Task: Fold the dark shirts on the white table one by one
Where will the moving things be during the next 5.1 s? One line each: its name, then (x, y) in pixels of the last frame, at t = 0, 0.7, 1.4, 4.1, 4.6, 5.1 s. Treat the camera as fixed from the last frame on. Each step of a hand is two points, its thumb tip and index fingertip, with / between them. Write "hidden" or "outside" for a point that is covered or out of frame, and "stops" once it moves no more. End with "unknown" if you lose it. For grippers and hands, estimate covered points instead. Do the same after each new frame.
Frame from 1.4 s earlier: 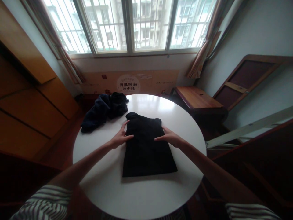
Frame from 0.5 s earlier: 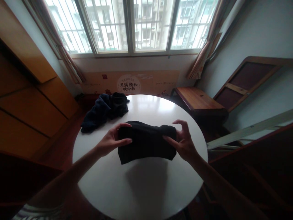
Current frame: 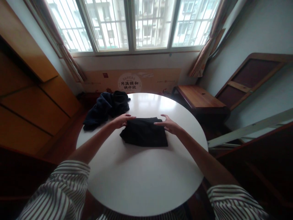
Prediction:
black polo shirt with white-striped sleeves: (145, 132) (143, 127) (142, 128) hidden (166, 154) (157, 147)
left hand: (136, 119)/(132, 115) (133, 118)/(128, 114) (135, 122)/(133, 118) (147, 143)/(149, 132) (138, 123)/(142, 126) (137, 122)/(138, 124)
right hand: (155, 125)/(160, 115) (155, 119)/(157, 115) (152, 124)/(150, 118) unknown

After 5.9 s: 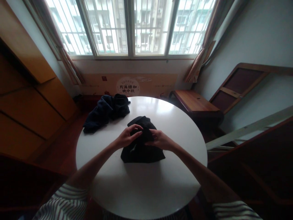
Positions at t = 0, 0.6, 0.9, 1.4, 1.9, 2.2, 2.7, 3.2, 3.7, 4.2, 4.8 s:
black polo shirt with white-striped sleeves: (143, 142) (140, 124) (147, 142) (150, 141) (147, 134) (138, 134) (143, 133) (147, 143) (138, 136) (137, 133) (141, 141)
left hand: (142, 134)/(144, 130) (98, 110)/(99, 108) (111, 138)/(112, 137) (151, 131)/(150, 130) (134, 94)/(133, 91) (132, 124)/(128, 122) (152, 147)/(149, 154) (136, 119)/(135, 119) (115, 96)/(117, 96) (142, 164)/(138, 153) (129, 188)/(142, 173)
right hand: (146, 144)/(143, 135) (187, 113)/(187, 112) (185, 130)/(182, 123) (190, 121)/(183, 115) (185, 105)/(181, 102) (160, 129)/(159, 128) (151, 132)/(154, 133) (166, 132)/(166, 132) (170, 117)/(170, 117) (162, 140)/(155, 136) (164, 142)/(156, 140)

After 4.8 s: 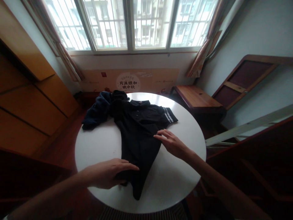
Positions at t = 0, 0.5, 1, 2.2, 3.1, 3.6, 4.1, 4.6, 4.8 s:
black polo shirt with white-striped sleeves: (139, 137) (139, 131) (140, 131) (141, 143) (147, 126) (147, 128) (146, 141) (150, 140) (149, 138)
left hand: (126, 184)/(139, 169) (129, 152)/(135, 152) (112, 154)/(113, 157) (129, 125)/(128, 126) (146, 107)/(146, 105) (117, 158)/(121, 154) (107, 186)/(103, 186) (150, 118)/(149, 113) (152, 120)/(150, 113)
right hand: (162, 138)/(155, 137) (137, 171)/(134, 144) (165, 136)/(160, 137) (157, 133)/(153, 128) (157, 123)/(159, 124) (187, 154)/(178, 151) (187, 164)/(188, 170) (171, 105)/(179, 105) (174, 107)/(177, 103)

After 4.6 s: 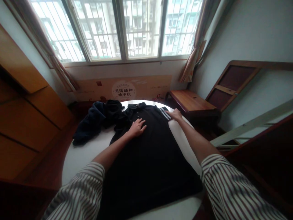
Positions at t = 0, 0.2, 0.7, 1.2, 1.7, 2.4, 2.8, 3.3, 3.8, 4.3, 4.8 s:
black polo shirt with white-striped sleeves: (147, 150) (146, 148) (146, 148) (147, 147) (146, 149) (145, 149) (141, 156) (142, 151) (143, 152) (142, 151) (144, 145)
right hand: (166, 112)/(174, 111) (170, 114)/(172, 109) (161, 114)/(160, 110) (160, 109)/(162, 107) (170, 138)/(167, 128) (182, 195)/(176, 194) (150, 153)/(148, 152) (136, 131)/(135, 124) unknown

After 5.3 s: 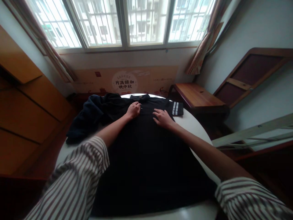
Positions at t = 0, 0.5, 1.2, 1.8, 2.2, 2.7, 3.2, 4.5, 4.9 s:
black polo shirt with white-striped sleeves: (146, 145) (146, 143) (147, 152) (149, 155) (148, 149) (148, 148) (147, 149) (147, 149) (145, 149)
left hand: (140, 108)/(141, 105) (105, 201)/(117, 189) outside/(113, 219) (98, 214)/(106, 200) (113, 111)/(104, 110) (103, 98)/(101, 95) (105, 102)/(104, 101) (119, 102)/(118, 98) (110, 102)/(110, 98)
right hand: (154, 119)/(153, 114) (200, 197)/(184, 188) (208, 196)/(200, 201) (114, 183)/(108, 168) (107, 196)/(101, 174) unknown

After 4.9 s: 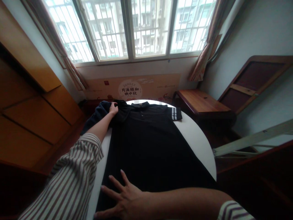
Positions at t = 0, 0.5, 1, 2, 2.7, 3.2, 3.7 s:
left hand: (117, 107)/(118, 104) (140, 121)/(143, 117) (145, 128)/(144, 121) (147, 129)/(147, 122) (137, 109)/(136, 109) (133, 170)/(140, 156) (119, 210)/(132, 198)
right hand: outside/(96, 217) (165, 114)/(166, 114) (172, 108)/(171, 104) (164, 106)/(165, 103) (162, 112)/(164, 109) (183, 144)/(182, 132) (182, 182)/(177, 167)

